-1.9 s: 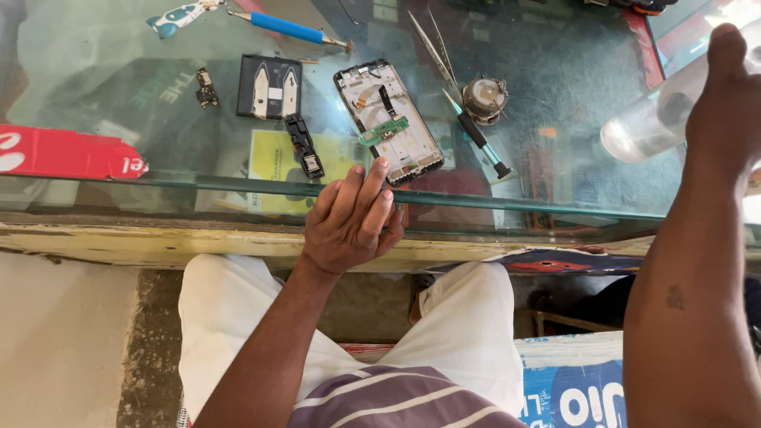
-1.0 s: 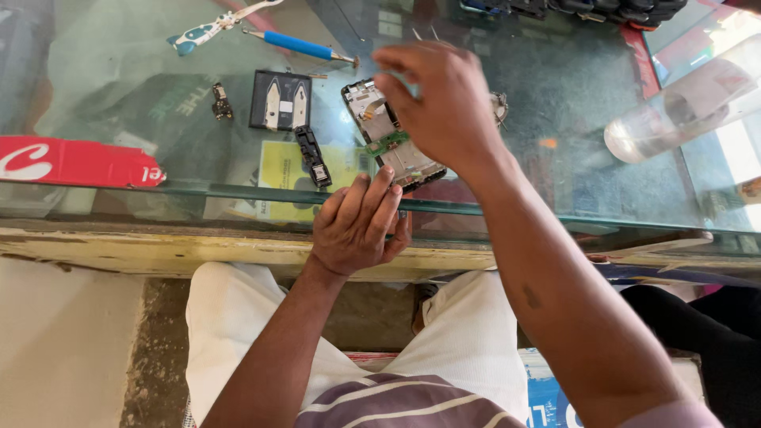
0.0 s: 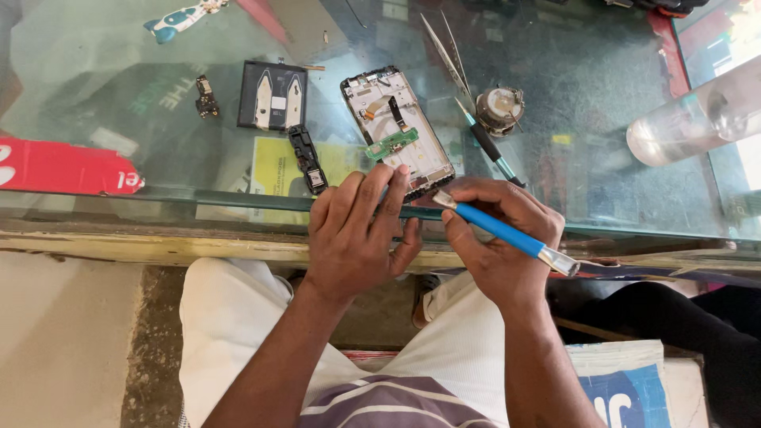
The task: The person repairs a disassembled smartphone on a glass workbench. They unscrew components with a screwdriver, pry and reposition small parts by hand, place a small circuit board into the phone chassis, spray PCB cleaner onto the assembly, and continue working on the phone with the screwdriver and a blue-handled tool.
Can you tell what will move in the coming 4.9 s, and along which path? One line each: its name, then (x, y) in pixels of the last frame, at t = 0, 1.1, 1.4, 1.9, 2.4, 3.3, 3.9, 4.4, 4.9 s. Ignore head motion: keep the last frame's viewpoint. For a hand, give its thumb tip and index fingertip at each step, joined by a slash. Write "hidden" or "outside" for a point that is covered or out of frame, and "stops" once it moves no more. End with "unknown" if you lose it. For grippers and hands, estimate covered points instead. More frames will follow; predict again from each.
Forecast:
blue-handled double-ended brush tool: (501, 231) (486, 228) (477, 230) (464, 232) (452, 241) (466, 237) (466, 241) (457, 247) (450, 252)
left hand: (408, 215)/(395, 174) (398, 213)/(404, 166) (399, 212)/(407, 166) (406, 200)/(400, 163) (401, 205)/(401, 165) (402, 213)/(410, 172) (403, 210)/(409, 171) (401, 210)/(411, 176) (405, 213)/(414, 177)
right hand: (456, 207)/(462, 190) (442, 202)/(448, 199) (448, 203)/(452, 194) (441, 195)/(447, 194) (436, 197)/(440, 194) (433, 211)/(433, 197) (439, 202)/(442, 198) (438, 205)/(449, 203) (436, 201)/(450, 196)

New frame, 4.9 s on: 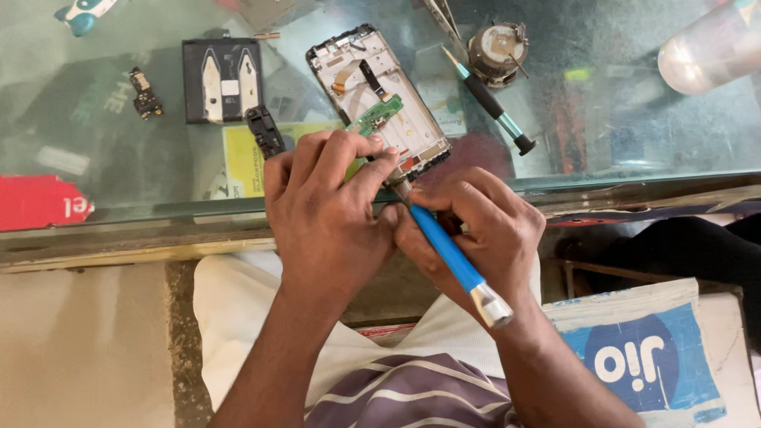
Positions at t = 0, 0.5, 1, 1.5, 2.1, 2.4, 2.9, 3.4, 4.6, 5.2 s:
blue-handled double-ended brush tool: (447, 248) (455, 249) (487, 233) (499, 214) (457, 245) (444, 258) (463, 246) (462, 254) (500, 218) (489, 227)
right hand: (424, 189)/(440, 180) (428, 197)/(442, 187) (446, 193)/(461, 185) (445, 182)/(460, 178) (429, 186)/(440, 177) (428, 200)/(435, 186) (440, 199)/(436, 182) (431, 235)/(432, 199) (458, 191)/(480, 187) (460, 197)/(479, 194)

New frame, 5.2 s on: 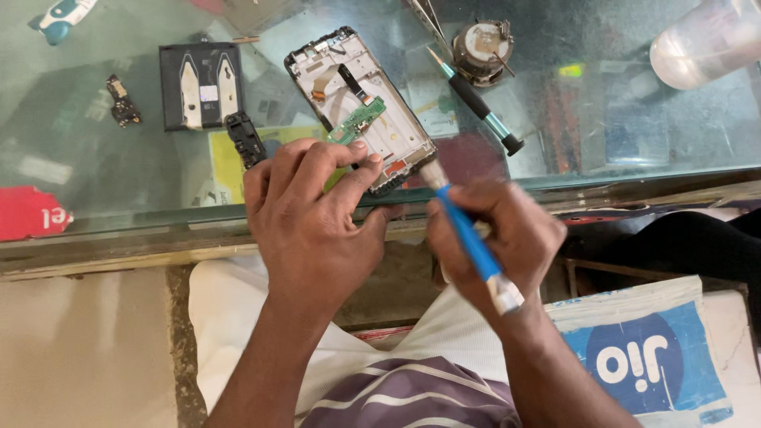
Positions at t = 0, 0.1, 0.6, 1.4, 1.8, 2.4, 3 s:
blue-handled double-ended brush tool: (468, 233) (447, 255) (435, 270) (485, 211) (474, 225) (466, 222) (446, 215)
left hand: (385, 211)/(375, 169) (383, 210)/(376, 168) (380, 205)/(378, 166) (388, 223)/(368, 152) (383, 241)/(363, 191) (367, 285)/(336, 276) (394, 382)/(365, 352)
right hand: (438, 203)/(457, 200) (434, 210)/(453, 206) (420, 225)/(439, 219) (441, 198)/(455, 182) (429, 208)/(445, 193) (441, 187)/(460, 173) (429, 177)/(447, 167)

